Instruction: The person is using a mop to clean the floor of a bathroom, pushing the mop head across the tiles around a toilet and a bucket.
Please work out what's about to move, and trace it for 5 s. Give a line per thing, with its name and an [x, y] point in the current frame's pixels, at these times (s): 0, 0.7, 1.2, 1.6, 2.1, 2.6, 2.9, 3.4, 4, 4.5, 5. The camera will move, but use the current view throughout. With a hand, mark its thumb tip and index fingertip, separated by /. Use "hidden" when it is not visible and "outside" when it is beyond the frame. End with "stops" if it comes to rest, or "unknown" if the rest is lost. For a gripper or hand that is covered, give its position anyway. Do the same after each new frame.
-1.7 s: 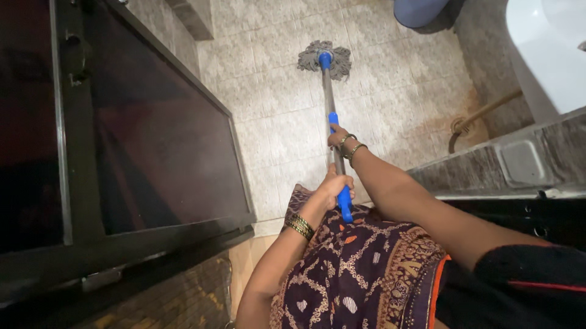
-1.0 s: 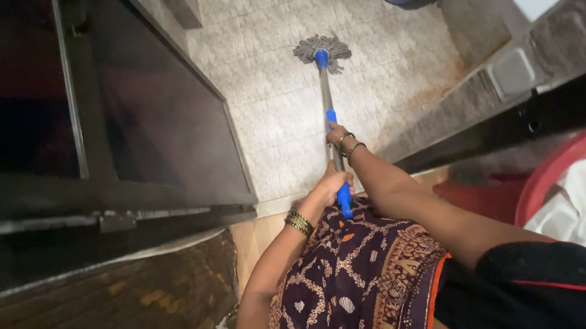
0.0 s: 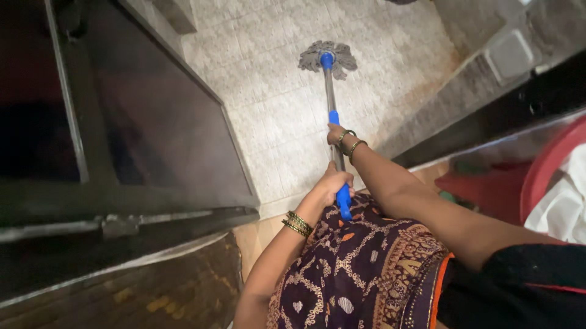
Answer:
grey string mop with blue and steel handle: [333, 113] [332, 108] [333, 106] [332, 107] [331, 112] [338, 109] [338, 107] [340, 102] [339, 106] [341, 111] [339, 114]
right hand: [328, 141]/[326, 122] [327, 136]/[326, 117] [327, 133]/[328, 113] [329, 133]/[329, 115] [329, 137]/[328, 119] [333, 136]/[333, 116] [333, 134]/[334, 114] [334, 132]/[335, 110] [332, 134]/[335, 113] [335, 138]/[339, 118] [332, 139]/[335, 118]

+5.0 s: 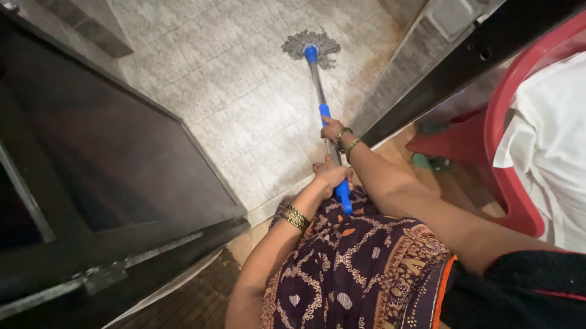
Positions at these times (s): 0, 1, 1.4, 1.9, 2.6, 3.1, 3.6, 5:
grey string mop with blue and steel handle: [324, 108] [331, 102] [332, 100] [328, 102] [331, 106] [336, 106] [338, 103] [337, 113]
left hand: [350, 174]/[336, 160] [351, 177]/[340, 157] [348, 180]/[334, 155] [346, 175]/[336, 157] [343, 175]/[329, 158] [341, 178]/[334, 162] [339, 182]/[332, 161] [337, 183]/[327, 168]
right hand: [319, 134]/[320, 113] [327, 131]/[326, 109] [328, 130]/[329, 108] [324, 130]/[325, 110] [323, 130]/[323, 116] [327, 132]/[330, 116] [328, 130]/[333, 112] [324, 137]/[336, 119]

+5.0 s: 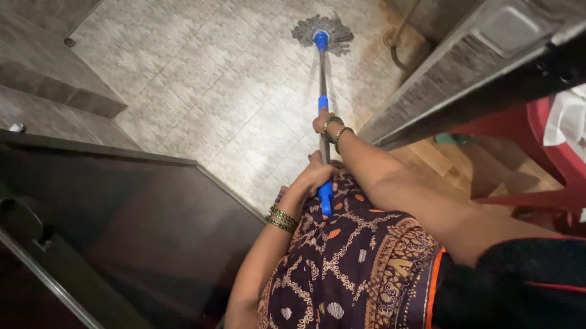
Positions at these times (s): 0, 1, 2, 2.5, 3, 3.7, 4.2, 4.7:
grey string mop with blue and steel handle: [323, 101] [334, 93] [336, 98] [342, 94] [340, 92] [339, 100] [340, 100] [339, 93]
left hand: [337, 171]/[325, 159] [341, 175]/[332, 151] [337, 172]/[331, 157] [342, 176]/[336, 154] [341, 176]/[334, 151] [337, 172]/[331, 161] [336, 174]/[330, 160] [338, 177]/[330, 154]
right hand: [319, 128]/[328, 107] [325, 123]/[336, 98] [326, 124]/[332, 107] [331, 123]/[338, 106] [331, 122]/[339, 101] [329, 125]/[339, 103] [328, 128]/[339, 102] [331, 122]/[340, 96]

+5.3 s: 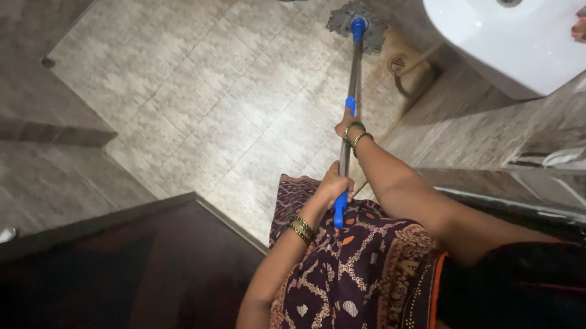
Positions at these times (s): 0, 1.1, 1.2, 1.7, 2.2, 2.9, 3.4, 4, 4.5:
grey string mop with blue and steel handle: [351, 102] [341, 109] [342, 109] [339, 104] [340, 109] [341, 116] [333, 111] [323, 107] [324, 107]
left hand: [351, 186]/[346, 165] [353, 178]/[345, 165] [351, 181]/[345, 166] [351, 183]/[341, 164] [352, 183]/[338, 165] [346, 180]/[343, 168] [345, 174]/[335, 161] [357, 168]/[356, 171] [356, 169]/[356, 171]
right hand: [341, 128]/[351, 105] [335, 132]/[343, 110] [336, 134]/[343, 109] [334, 130]/[341, 108] [334, 133]/[340, 107] [332, 140]/[340, 118] [330, 136]/[334, 112] [328, 134]/[328, 107] [327, 132]/[328, 109]

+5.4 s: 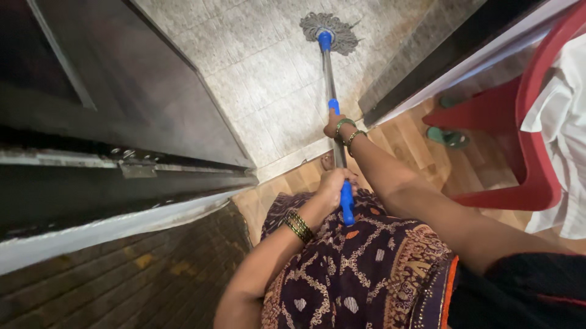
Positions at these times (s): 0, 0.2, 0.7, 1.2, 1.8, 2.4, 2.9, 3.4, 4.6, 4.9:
grey string mop with blue and steel handle: [333, 105] [333, 105] [331, 99] [326, 96] [318, 110] [314, 121] [314, 105] [315, 98] [302, 114] [299, 112]
right hand: [329, 129]/[334, 106] [330, 129]/[335, 107] [329, 124]/[332, 101] [328, 124]/[330, 98] [323, 136]/[321, 112] [321, 145]/[317, 124] [320, 130]/[317, 109] [318, 125]/[317, 100] [309, 138]/[303, 115] [309, 137]/[302, 116]

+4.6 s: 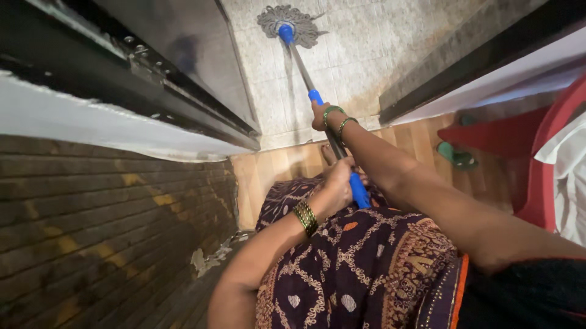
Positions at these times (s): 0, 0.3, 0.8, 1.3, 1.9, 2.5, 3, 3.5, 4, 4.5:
grey string mop with blue and steel handle: [314, 96] [312, 93] [312, 91] [307, 93] [300, 98] [306, 92] [306, 88] [305, 85] [301, 89] [294, 94]
left hand: [357, 159]/[358, 161] [356, 159]/[360, 162] [355, 158]/[360, 162] [353, 153]/[358, 155] [359, 155]/[364, 157] [357, 151]/[363, 152] [355, 150]/[359, 151] [354, 149]/[353, 151] [354, 146]/[358, 148] [351, 162]/[354, 165]
right hand: [318, 123]/[315, 98] [318, 121]/[314, 99] [319, 119]/[314, 96] [314, 119]/[309, 95] [312, 124]/[306, 107] [319, 119]/[312, 103] [317, 115]/[311, 96] [316, 113]/[308, 94] [314, 115]/[307, 97] [310, 124]/[303, 101]

